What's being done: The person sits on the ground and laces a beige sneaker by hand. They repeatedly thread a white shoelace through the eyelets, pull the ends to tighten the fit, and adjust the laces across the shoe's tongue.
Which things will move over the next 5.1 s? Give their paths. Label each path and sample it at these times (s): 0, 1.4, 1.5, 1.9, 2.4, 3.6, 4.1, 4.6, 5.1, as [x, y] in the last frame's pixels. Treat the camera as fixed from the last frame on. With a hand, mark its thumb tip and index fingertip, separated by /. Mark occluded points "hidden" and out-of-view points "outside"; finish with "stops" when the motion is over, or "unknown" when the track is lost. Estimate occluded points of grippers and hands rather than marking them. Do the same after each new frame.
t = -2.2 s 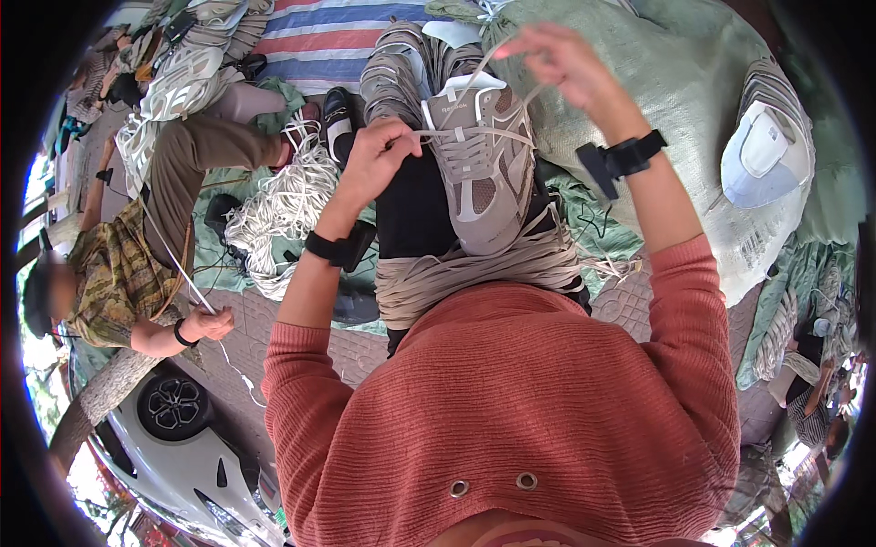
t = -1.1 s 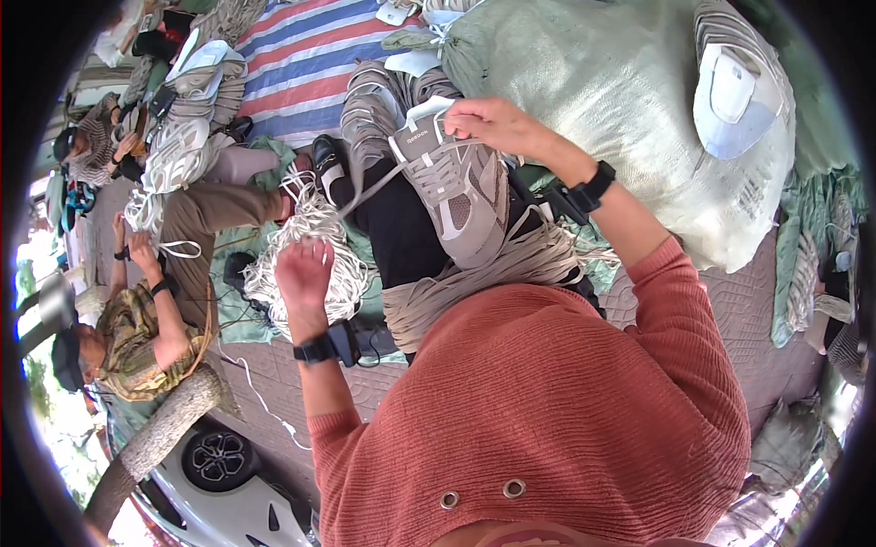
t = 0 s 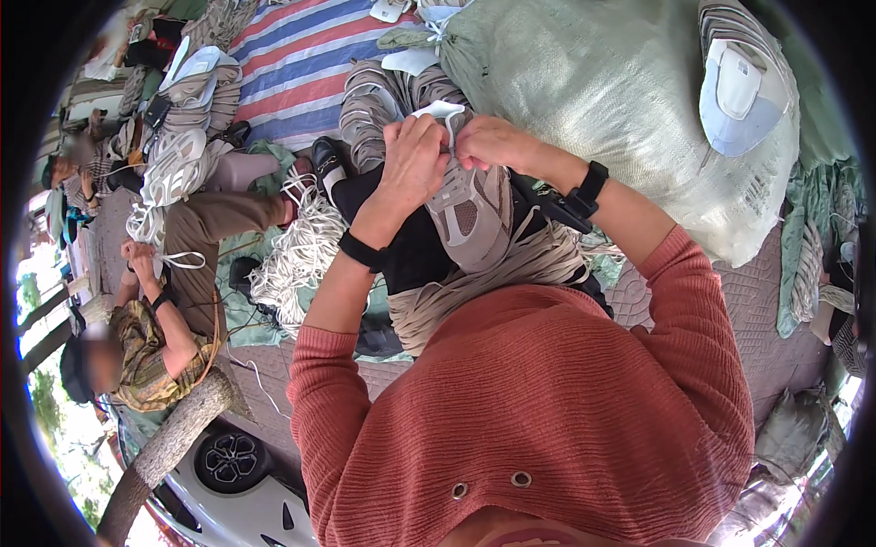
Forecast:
flat beige shoelace: [452, 178] [430, 158] [428, 156] [426, 169] [440, 157] [447, 149] [440, 156] [441, 167] [441, 168]
left hand: [443, 156]/[445, 143] [174, 210]/[183, 201] [178, 198]/[186, 186] [196, 178]/[206, 163] [158, 205]/[156, 209] [351, 189]/[353, 183] [411, 167]/[408, 166] stops
right hand: [462, 153]/[468, 165] [455, 151]/[451, 149] [456, 147]/[455, 148] [460, 165]/[456, 162] [468, 146]/[467, 140] [650, 83]/[639, 78] [440, 110]/[433, 115] [428, 159]/[417, 153] [424, 159]/[415, 153]

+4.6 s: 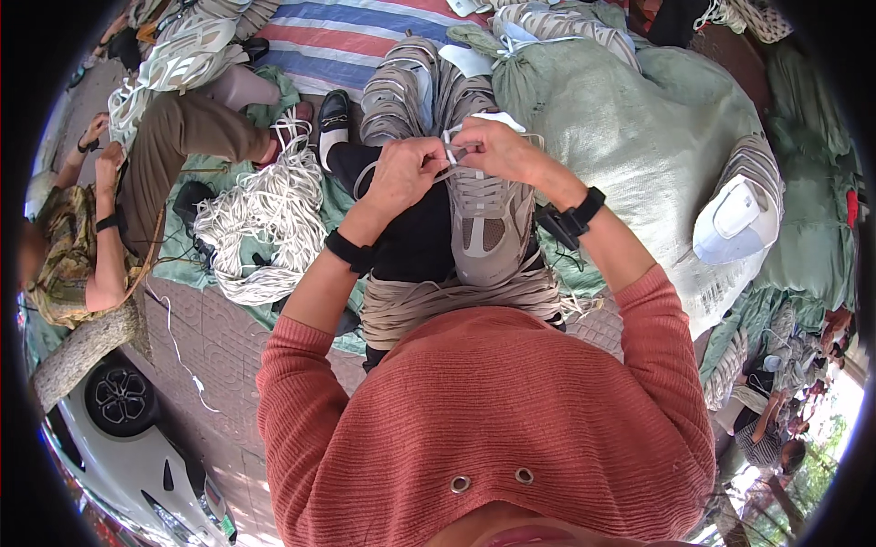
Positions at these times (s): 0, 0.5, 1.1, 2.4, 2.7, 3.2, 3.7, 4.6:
flat beige shoelace: [472, 175] [472, 176] [483, 164] [493, 162] [473, 167] [473, 170] [484, 174] [489, 179]
left hand: [440, 161]/[439, 157] [440, 163]/[435, 158] [440, 167]/[429, 172] [420, 103]/[423, 101] [284, 205]/[277, 217] [600, 496]/[642, 468] [505, 169]/[512, 167] [491, 163]/[498, 150]
right hand: [463, 162]/[456, 151] [461, 161]/[456, 151] [616, 78]/[612, 74] [591, 129]/[582, 136] [512, 159]/[511, 164] [520, 165]/[518, 174] [515, 169]/[519, 183] [511, 161]/[514, 172]

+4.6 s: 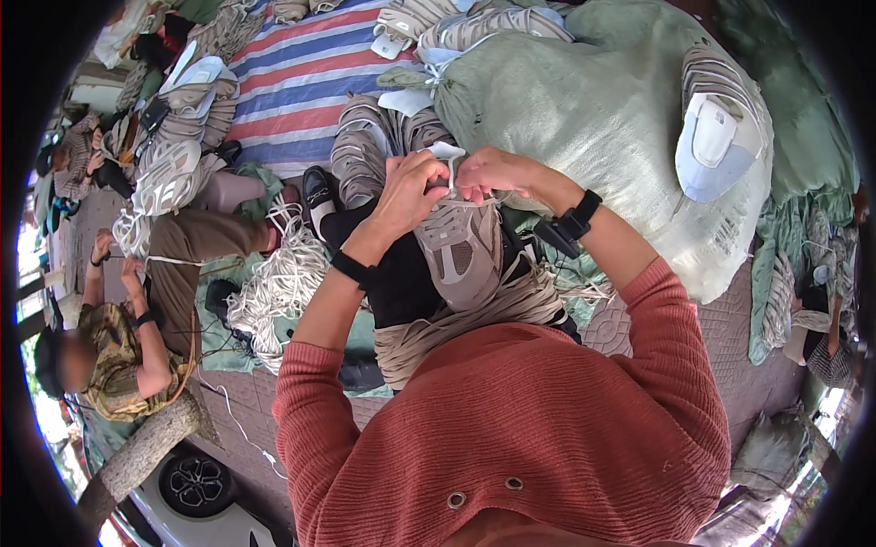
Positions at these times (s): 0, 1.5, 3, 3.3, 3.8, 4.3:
flat beige shoelace: [446, 208] [417, 197] [431, 188] [435, 189] [436, 212] [432, 212]
left hand: [443, 192]/[443, 179] [201, 193]/[211, 195] [356, 213]/[360, 211] [390, 205]/[390, 203] [398, 206]/[399, 209] [398, 203]/[393, 204]
right hand: [458, 184]/[468, 192] [445, 204]/[445, 201] [580, 105]/[569, 100] [574, 90]/[566, 86] [414, 190]/[409, 186] [412, 201]/[406, 189]

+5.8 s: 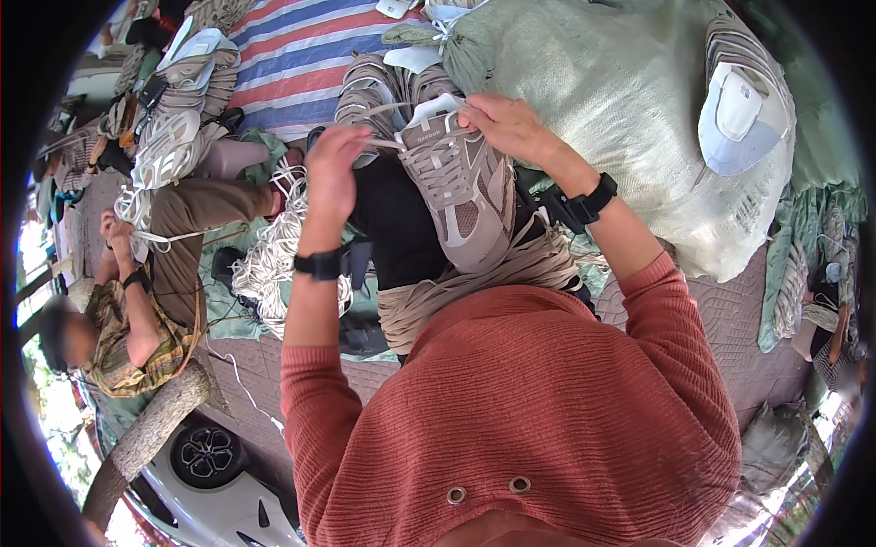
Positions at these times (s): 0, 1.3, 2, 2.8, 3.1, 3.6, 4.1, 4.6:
beige sneaker upper: [460, 191] [464, 195] [465, 195] [460, 196] [459, 186] [468, 120] [540, 76] [479, 144]
flat beige shoelace: [435, 157] [451, 169] [451, 157] [429, 177] [429, 177] [462, 101] [557, 66] [497, 143]
beige sneaker upper: hidden hidden hidden hidden hidden [480, 236] [478, 197] [261, 157]
left hand: [347, 134]/[357, 134] [433, 141]/[430, 136] [441, 140]/[435, 134] [382, 206]/[370, 182] [438, 265]/[438, 248] [408, 237]/[414, 227] [454, 185]/[410, 148] [233, 179]/[264, 149]
right hand: [464, 114]/[467, 124] [467, 140]/[473, 154] [452, 141]/[483, 131] [434, 148]/[430, 146] [436, 92]/[432, 86] [486, 52]/[473, 59] [571, 26]/[550, 20] [479, 62]/[462, 46]

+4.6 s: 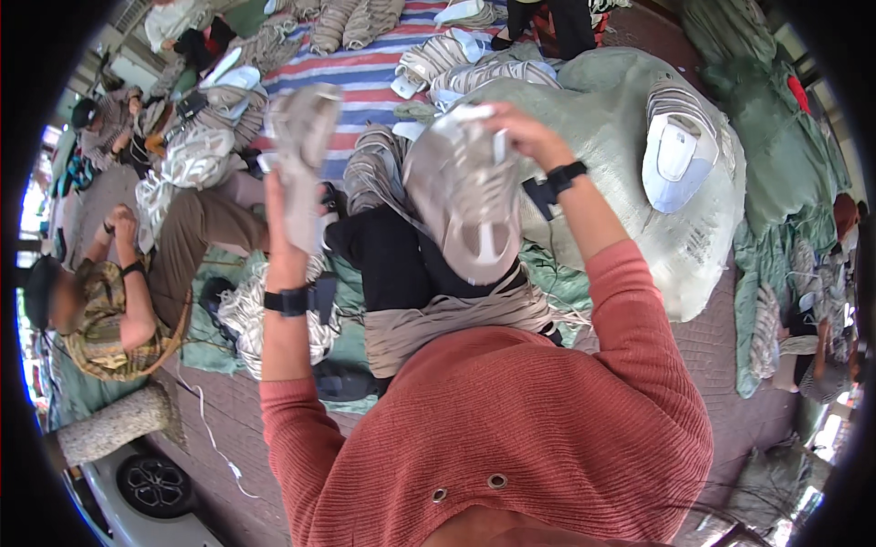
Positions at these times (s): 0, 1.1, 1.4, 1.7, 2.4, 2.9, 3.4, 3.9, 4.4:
beige sneaker upper: [301, 164] [445, 214] [437, 231] [429, 234] [455, 235] [455, 235] [455, 235] [458, 229] [448, 234]
flat beige shoelace: hidden hidden hidden hidden [442, 227] [552, 153] [442, 215] [463, 228] [443, 236]
left hand: [271, 177]/[298, 166] [456, 220]/[400, 184] [461, 245]/[397, 215] [443, 302]/[423, 290] [380, 240]/[378, 255] [325, 228]/[326, 235] [425, 217]/[413, 211] [451, 231]/[411, 182] [430, 233]/[415, 223]
right hand: [470, 128]/[459, 117] [426, 151]/[416, 154] [422, 159]/[411, 165] [421, 163]/[411, 169] [510, 213]/[508, 238] [641, 145]/[648, 148] [450, 217]/[448, 218] [477, 222]/[475, 216] [464, 224]/[463, 221]

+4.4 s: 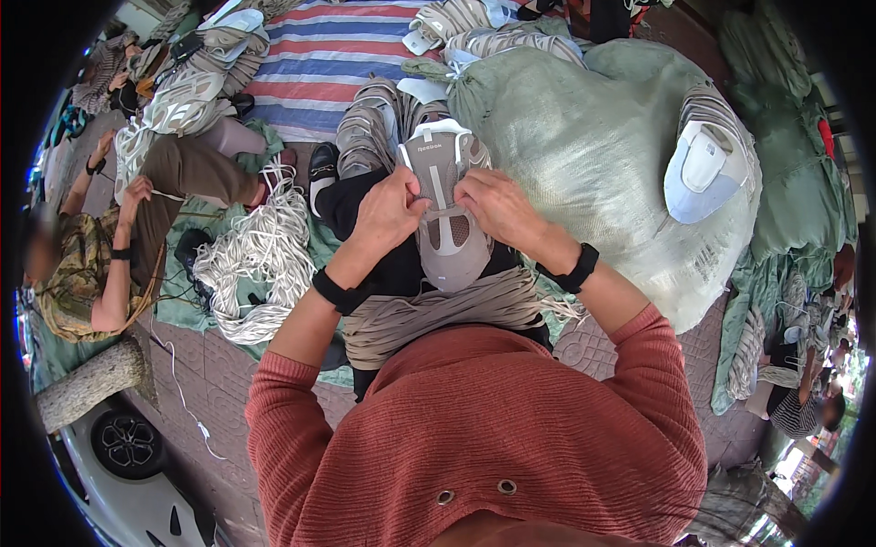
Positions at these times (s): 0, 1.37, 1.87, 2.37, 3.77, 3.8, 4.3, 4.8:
flat beige shoelace: [441, 209] [444, 214] [441, 207] [476, 217] [447, 211] stops
left hand: [426, 204]/[410, 190] [433, 212]/[427, 205] [146, 284]/[137, 277] [142, 331]/[145, 326] [383, 83]/[404, 86] [386, 83]/[407, 87] [402, 90]/[415, 97] [391, 96]/[400, 106]
right hand: [465, 199]/[466, 196] [461, 201]/[457, 197] [548, 226]/[544, 214] [816, 231]/[811, 216] [455, 66]/[442, 63] [445, 65]/[435, 63] [407, 77]/[398, 77] [393, 84]/[384, 80]

